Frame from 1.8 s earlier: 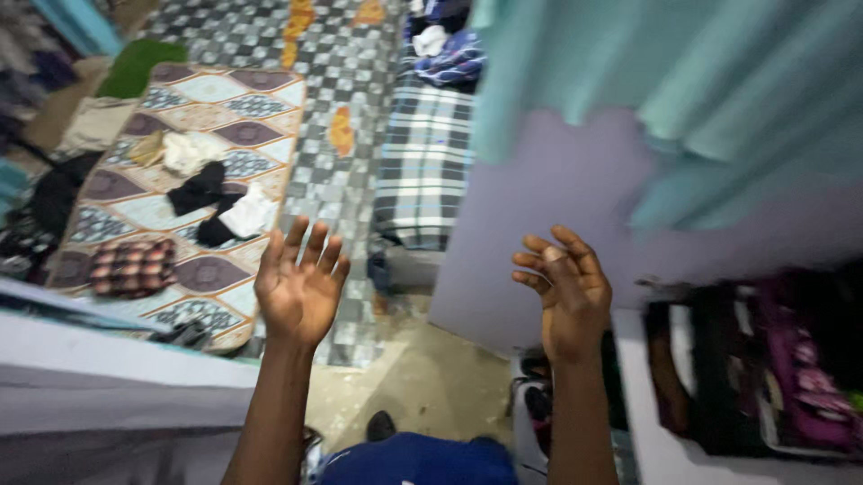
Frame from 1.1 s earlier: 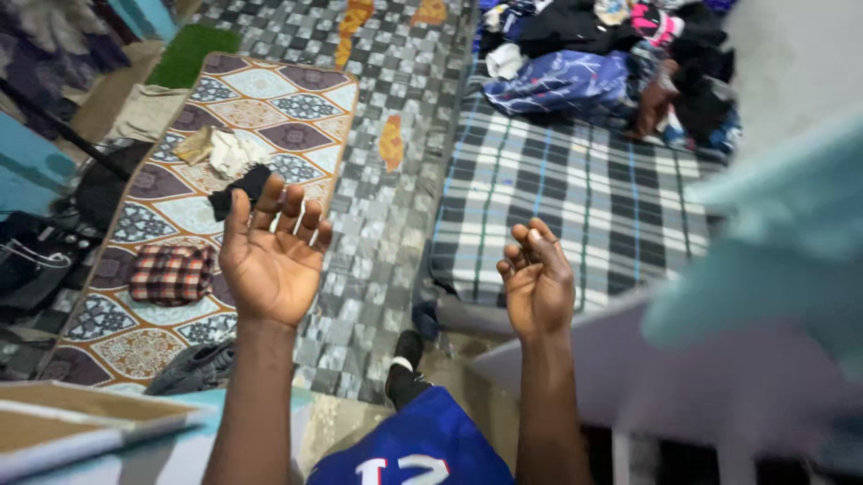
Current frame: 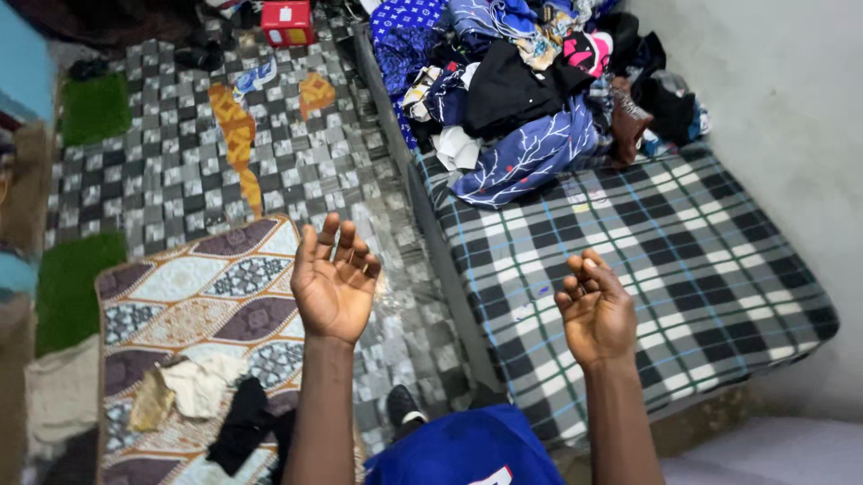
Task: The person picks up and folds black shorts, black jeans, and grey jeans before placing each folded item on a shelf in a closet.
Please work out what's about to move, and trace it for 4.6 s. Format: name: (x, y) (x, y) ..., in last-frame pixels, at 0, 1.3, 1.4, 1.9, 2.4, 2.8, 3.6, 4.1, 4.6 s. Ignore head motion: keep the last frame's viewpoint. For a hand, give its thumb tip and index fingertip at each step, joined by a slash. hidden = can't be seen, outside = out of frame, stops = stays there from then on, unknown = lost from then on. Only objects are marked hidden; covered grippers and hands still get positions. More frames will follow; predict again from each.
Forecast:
black and pink striped garment: (588, 53) (588, 53) (588, 53) (588, 53) (588, 53) (588, 53) (560, 34) (535, 65) outside
yellow and blue floral cloth: (542, 43) (542, 43) (542, 43) (542, 43) (554, 38) (531, 77) (524, 63) outside hidden
left hand: (303, 235)/(329, 223) outside outside outside (566, 10)/(562, 13) (522, 80)/(524, 70) (504, 79)/(510, 75) (539, 47)/(551, 18) (538, 65)/(547, 37)
right hand: (592, 265)/(588, 254) (578, 59)/(577, 58) (583, 60)/(582, 59) outside outside/(601, 0) (609, 19)/(604, 29) (546, 40)/(553, 41) (486, 61)/(493, 60) (617, 73)/(624, 92)

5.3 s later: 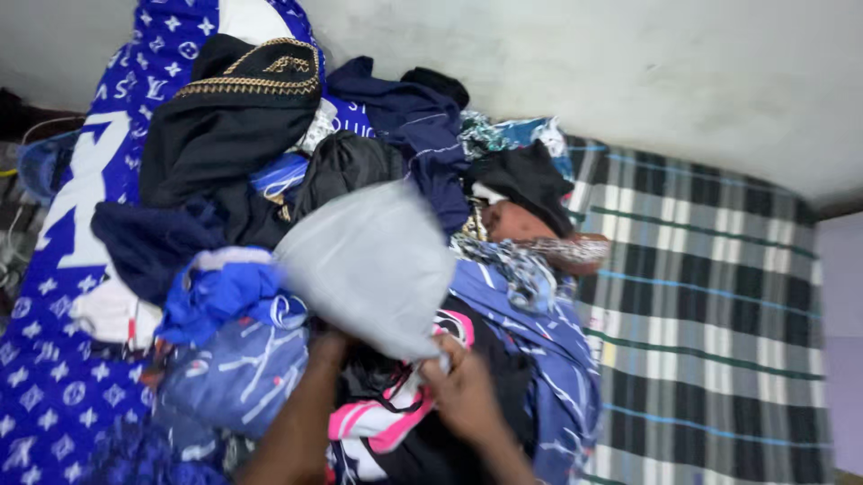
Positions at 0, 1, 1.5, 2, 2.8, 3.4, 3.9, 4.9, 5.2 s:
grey jeans: (371, 267) outside hidden hidden hidden outside outside outside outside
left hand: (394, 308)/(341, 260) outside outside outside unknown
right hand: (435, 368)/(431, 360) outside outside unknown

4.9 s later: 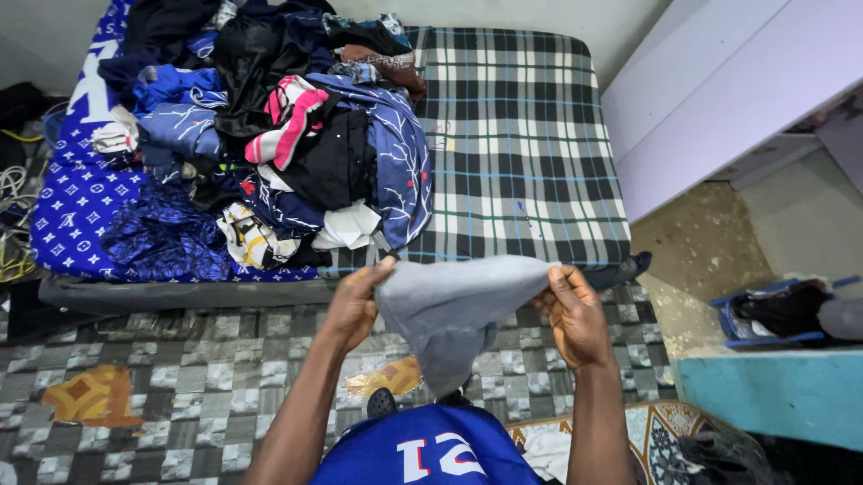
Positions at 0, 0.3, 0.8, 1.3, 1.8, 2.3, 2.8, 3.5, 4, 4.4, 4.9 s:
grey jeans: (454, 310) (472, 295) (457, 302) (512, 276) (555, 240) (605, 201) (573, 97) (509, 182) (521, 176) (538, 159) (538, 159)
left hand: (391, 266)/(400, 277) (419, 274)/(427, 275) (426, 269)/(406, 231) (471, 273)/(474, 230) (504, 218)/(503, 200) (561, 142)/(558, 131) (527, 66)/(527, 59) (472, 247)/(477, 238) (502, 147)/(490, 154) (547, 140)/(547, 149) (518, 124)/(507, 123)
right hand: (554, 275)/(543, 274) (549, 297)/(551, 279) (526, 309)/(549, 272) (566, 283)/(585, 240) (615, 236)/(621, 220) (679, 175)/(679, 170) (624, 79)/(626, 75) (543, 252)/(540, 244) (532, 158)/(542, 156) (576, 168)/(565, 163) (554, 117)/(562, 119)

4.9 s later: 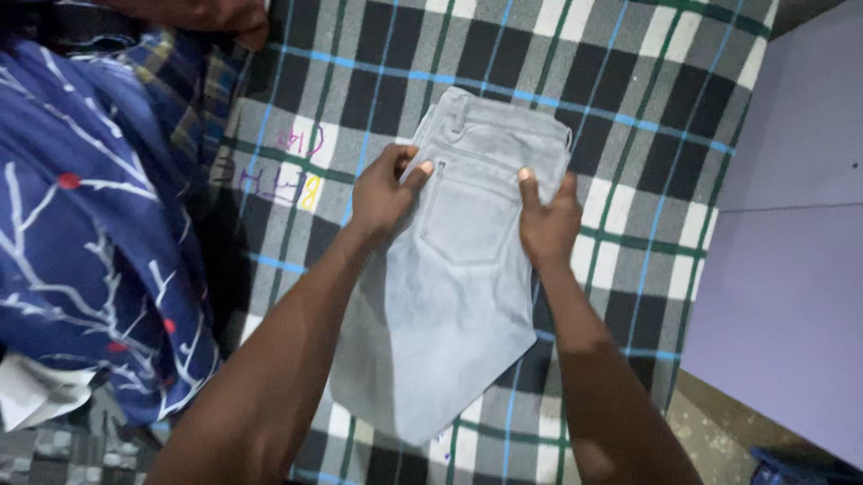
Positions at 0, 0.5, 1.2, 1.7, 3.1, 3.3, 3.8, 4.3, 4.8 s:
grey jeans: (452, 263) (448, 268) (454, 283) (449, 278) (400, 380) (394, 378) outside outside outside
left hand: (432, 177)/(417, 159) (417, 160)/(403, 171) (427, 223)/(386, 197) (404, 230)/(408, 213) (356, 356)/(327, 330) (359, 352)/(317, 322) outside outside unknown
right hand: (518, 177)/(545, 172) (514, 183)/(536, 178) (511, 281)/(520, 248) (501, 308)/(502, 276) (423, 417)/(474, 395) (423, 383)/(487, 368) outside outside outside

